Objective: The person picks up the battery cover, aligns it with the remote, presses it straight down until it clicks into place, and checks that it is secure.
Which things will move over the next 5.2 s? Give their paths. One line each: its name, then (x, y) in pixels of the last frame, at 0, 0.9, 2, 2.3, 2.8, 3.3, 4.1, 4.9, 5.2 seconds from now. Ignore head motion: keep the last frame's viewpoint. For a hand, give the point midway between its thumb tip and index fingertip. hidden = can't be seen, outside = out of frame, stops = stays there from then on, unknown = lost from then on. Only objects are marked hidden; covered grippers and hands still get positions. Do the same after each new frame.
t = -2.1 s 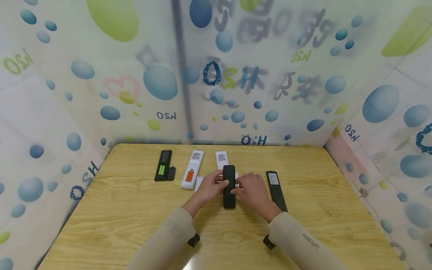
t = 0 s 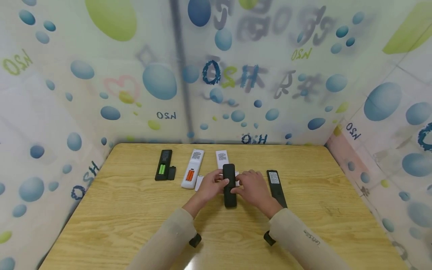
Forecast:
plain black remote: (229, 186) (250, 190) (259, 193) (258, 193) (257, 194) (254, 198) stops
left hand: (225, 176) (245, 179) (252, 184) (250, 182) (247, 182) (236, 174) (212, 165) (218, 165) (219, 165)
right hand: (230, 187) (259, 178) (268, 181) (268, 181) (266, 182) (255, 181) (236, 177) (233, 177) (233, 177)

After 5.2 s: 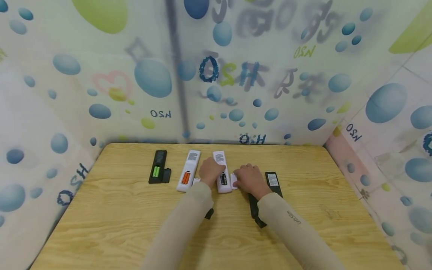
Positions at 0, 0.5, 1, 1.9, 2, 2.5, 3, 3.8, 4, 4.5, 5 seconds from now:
white remote with black batteries: (222, 171) (223, 171) (224, 171) (226, 171) (227, 173) (225, 182) (223, 184) stops
white battery cover: (234, 181) (234, 181) (236, 182) (242, 183) (242, 186) (242, 193) (240, 195) (225, 194) stops
left hand: (216, 167) (216, 167) (216, 163) (219, 157) (219, 159) (218, 167) stops
right hand: (230, 179) (231, 179) (233, 177) (240, 177) (240, 179) (238, 186) (237, 187) (222, 188) stops

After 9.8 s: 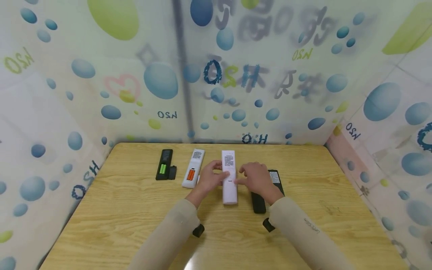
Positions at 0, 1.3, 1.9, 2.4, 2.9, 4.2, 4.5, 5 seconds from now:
white remote with black batteries: (229, 177) (242, 187) (241, 188) (231, 180) stops
left hand: (223, 168) (231, 179) (230, 179) (225, 173) (199, 162) (188, 163) stops
right hand: (234, 177) (250, 178) (249, 179) (245, 180) (229, 184) (198, 182) stops

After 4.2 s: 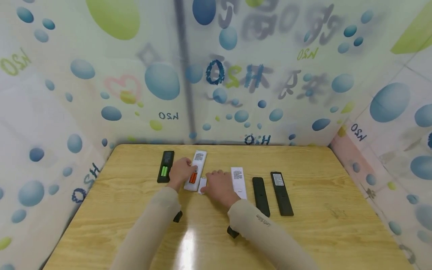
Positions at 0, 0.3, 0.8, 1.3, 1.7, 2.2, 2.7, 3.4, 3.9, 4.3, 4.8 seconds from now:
white remote with orange batteries: (196, 171) (196, 170) (196, 170) (197, 170) (197, 166) (201, 169) (213, 176) (220, 178) stops
white battery cover: (202, 185) (202, 185) (203, 186) (205, 188) (211, 184) (218, 187) (229, 188) (233, 191) (231, 192) (223, 191) (221, 191)
left hand: (190, 165) (191, 166) (191, 167) (193, 168) (192, 160) (194, 161) (209, 168) (215, 170) stops
right hand: (200, 184) (199, 185) (199, 187) (204, 182) (209, 178) (215, 180) (226, 181) (229, 184) (228, 185) (219, 185) (217, 184)

